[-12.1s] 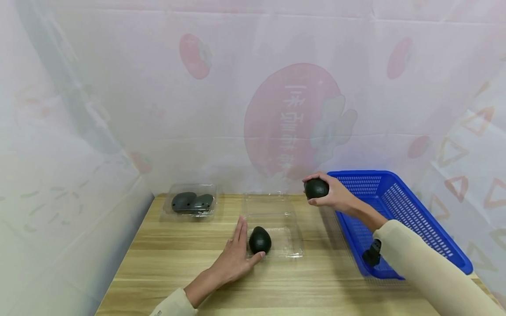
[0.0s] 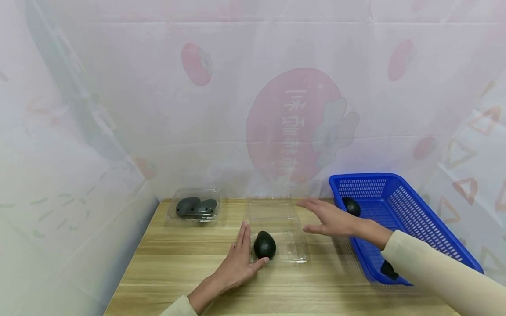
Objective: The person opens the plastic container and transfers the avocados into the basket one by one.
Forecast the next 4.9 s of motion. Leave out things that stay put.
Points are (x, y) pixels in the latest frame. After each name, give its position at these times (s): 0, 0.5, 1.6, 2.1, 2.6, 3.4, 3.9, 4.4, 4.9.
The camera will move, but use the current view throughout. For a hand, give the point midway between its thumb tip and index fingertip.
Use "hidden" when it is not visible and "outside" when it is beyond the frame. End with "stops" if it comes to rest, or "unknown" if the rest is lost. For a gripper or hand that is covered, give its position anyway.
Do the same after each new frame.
right hand: (292, 215) (284, 219) (269, 228) (265, 232) (260, 234) (254, 240) (253, 242) (260, 243) (259, 246)

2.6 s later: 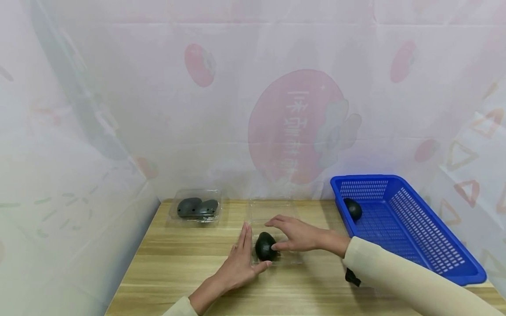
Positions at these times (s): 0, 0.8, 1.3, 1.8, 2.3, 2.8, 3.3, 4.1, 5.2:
dark green avocado: (266, 247) (266, 247) (266, 246) (271, 246) (272, 246) (270, 246) (269, 246) (271, 244) (276, 233)
right hand: (261, 235) (255, 241) (254, 242) (261, 244) (261, 247) (259, 249) (259, 251) (259, 247) (261, 235)

